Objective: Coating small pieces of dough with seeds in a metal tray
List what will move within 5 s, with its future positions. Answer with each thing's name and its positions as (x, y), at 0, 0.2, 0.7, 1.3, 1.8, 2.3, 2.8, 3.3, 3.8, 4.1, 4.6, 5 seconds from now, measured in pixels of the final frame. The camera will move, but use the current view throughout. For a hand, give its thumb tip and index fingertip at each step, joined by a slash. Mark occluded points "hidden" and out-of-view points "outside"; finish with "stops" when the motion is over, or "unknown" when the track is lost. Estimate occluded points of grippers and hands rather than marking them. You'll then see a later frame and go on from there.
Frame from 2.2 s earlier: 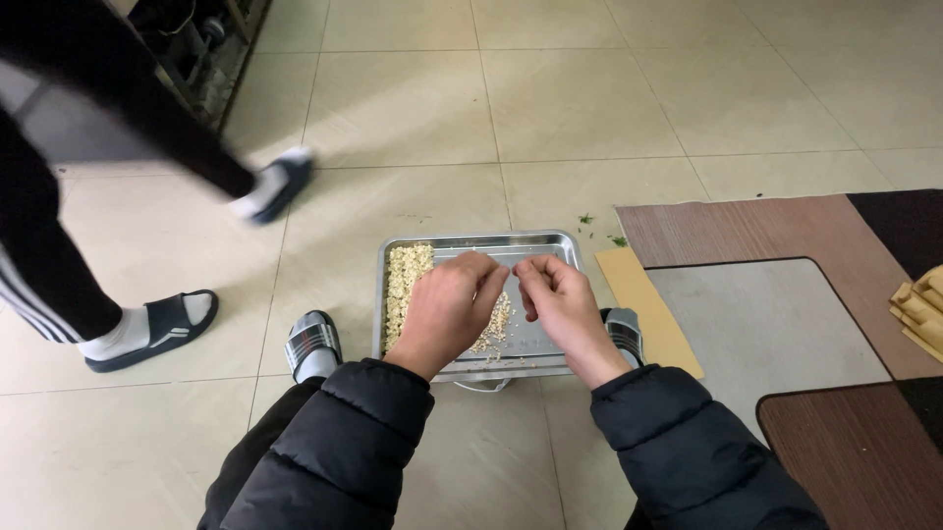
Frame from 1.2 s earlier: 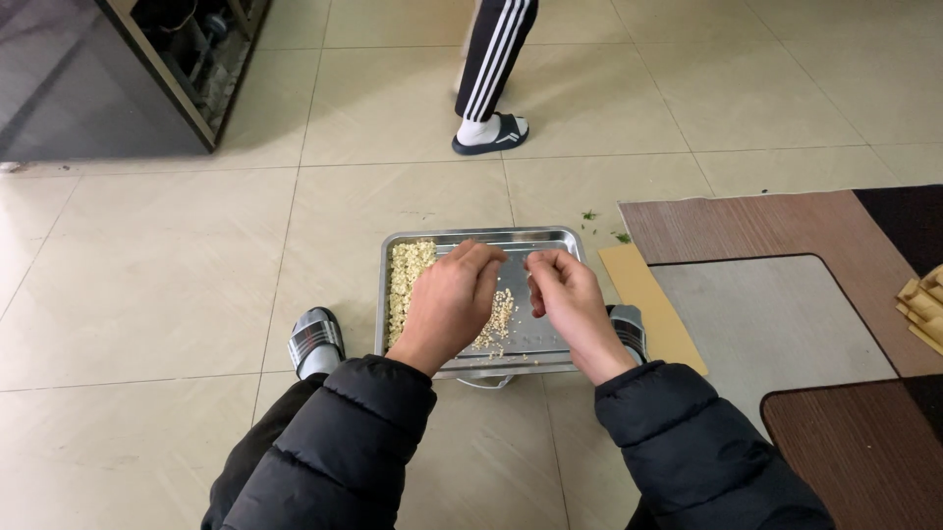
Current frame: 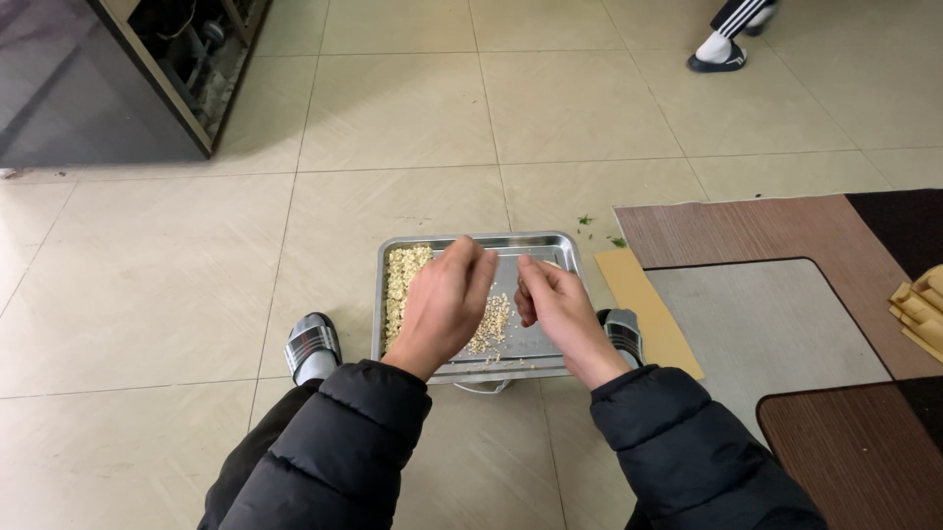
left hand: (491, 255)/(481, 275) (507, 264)/(478, 285) (505, 270)/(488, 278) (501, 271)/(497, 276) (497, 275)/(500, 261) (501, 282)/(505, 279) (481, 261)/(480, 270) (501, 271)/(499, 277) (502, 272)/(494, 279) (506, 271)/(481, 296) (504, 280)/(510, 255) (504, 281)/(503, 278)

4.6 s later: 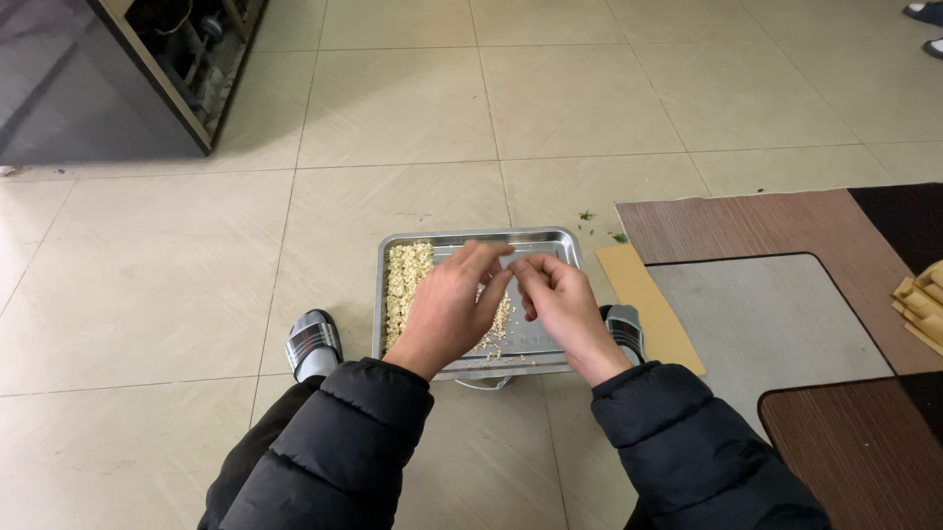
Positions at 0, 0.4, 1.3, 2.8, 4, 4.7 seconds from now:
left hand: (504, 277)/(511, 252) (504, 278)/(504, 275) (503, 269)/(488, 284) (503, 280)/(504, 278) (504, 267)/(491, 282) (506, 273)/(493, 285)

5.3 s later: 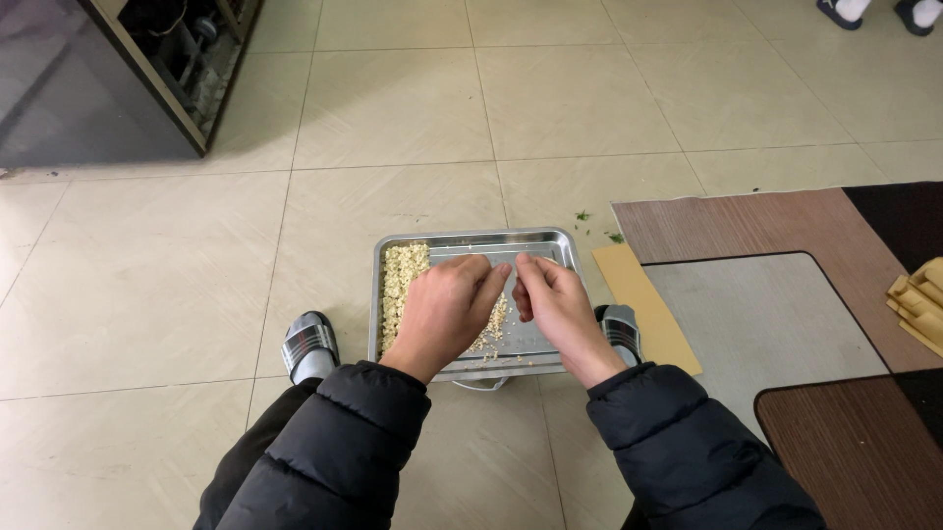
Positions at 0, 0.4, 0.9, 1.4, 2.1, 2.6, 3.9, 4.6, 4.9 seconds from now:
left hand: (503, 272)/(482, 294) (499, 269)/(477, 292) (481, 272)/(495, 266) (501, 280)/(505, 271) (499, 266)/(483, 282) (489, 257)/(475, 281) (501, 282)/(507, 268) (483, 254)/(472, 275) (483, 258)/(487, 261)
right hand: (519, 259)/(513, 290) (515, 267)/(509, 284) (519, 265)/(509, 279) (512, 269)/(504, 284) (524, 258)/(520, 288) (559, 241)/(546, 255) (513, 268)/(506, 277) (576, 236)/(571, 258) (556, 239)/(551, 251)

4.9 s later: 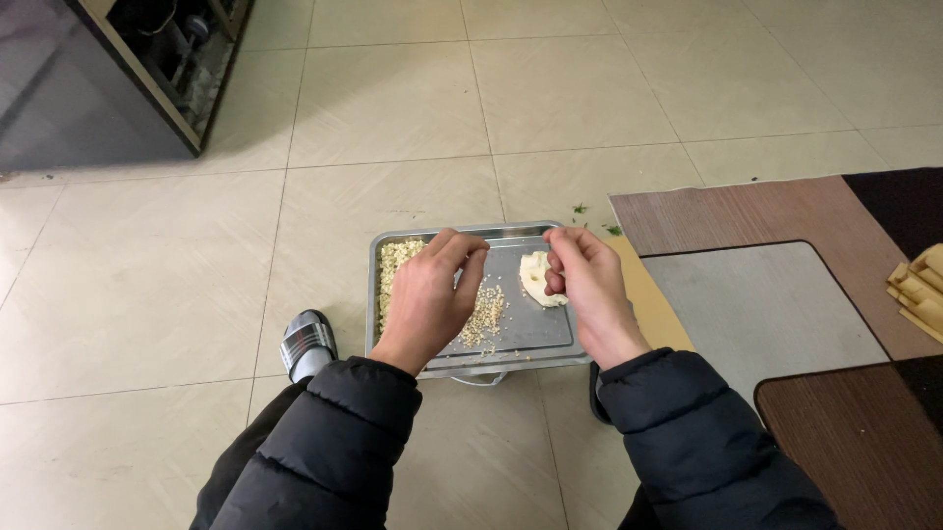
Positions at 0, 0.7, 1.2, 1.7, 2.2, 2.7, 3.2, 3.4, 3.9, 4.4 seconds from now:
left hand: (480, 253)/(484, 256) (484, 254)/(497, 244) (496, 273)/(501, 270) (491, 263)/(487, 274) (490, 260)/(476, 279) (492, 258)/(472, 283) (498, 275)/(502, 250) (500, 276)/(508, 262) (491, 278)/(493, 280) (486, 265)/(485, 270)
right hand: (554, 232)/(549, 245) (527, 253)/(525, 266) (508, 268)/(504, 278) (533, 243)/(538, 275) (539, 240)/(532, 269) (531, 248)/(527, 266) (517, 257)/(512, 268) (505, 266)/(502, 277) (504, 273)/(500, 289) (520, 256)/(514, 281)

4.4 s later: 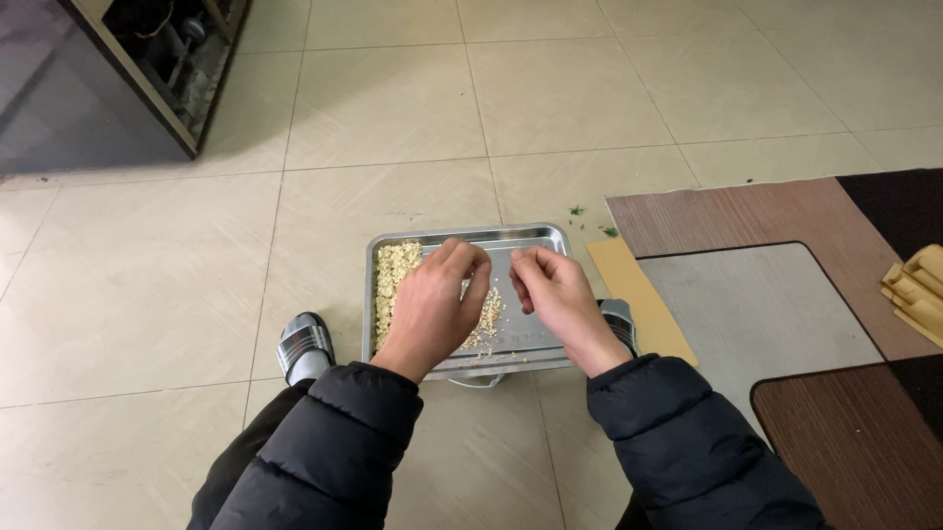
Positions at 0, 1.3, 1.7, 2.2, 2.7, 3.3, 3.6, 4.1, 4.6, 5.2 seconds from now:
small pale dough piece: hidden (530, 291) (526, 264) (512, 271) (504, 277) (499, 296) (512, 292) (512, 292) hidden hidden
left hand: (482, 267)/(481, 272) (496, 264)/(483, 283) (494, 263)/(482, 280) (498, 278)/(501, 251) (499, 285)/(491, 284) (447, 242)/(449, 249) (484, 260)/(487, 253) (500, 271)/(489, 226) (495, 271)/(501, 269) (490, 269)/(494, 271)
right hand: (516, 258)/(510, 282) (526, 268)/(506, 244) (530, 266)/(523, 234) (513, 275)/(513, 239) (511, 278)/(498, 258) (504, 296)/(480, 271) (519, 289)/(489, 267) (507, 253)/(490, 282) (498, 258)/(494, 277) (501, 266)/(494, 283)

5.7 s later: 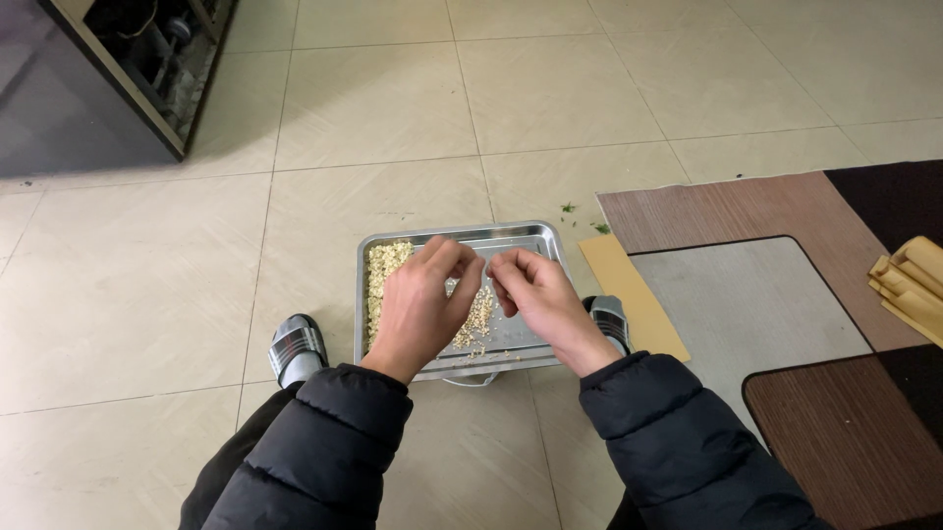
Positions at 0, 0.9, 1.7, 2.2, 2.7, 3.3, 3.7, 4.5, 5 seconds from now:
left hand: (474, 262)/(473, 268) (484, 266)/(474, 275) (475, 264)/(465, 281) (483, 273)/(488, 270) (481, 274)/(485, 275) (465, 258)/(459, 276) (479, 264)/(469, 279) (484, 268)/(466, 283) (484, 271)/(463, 291)

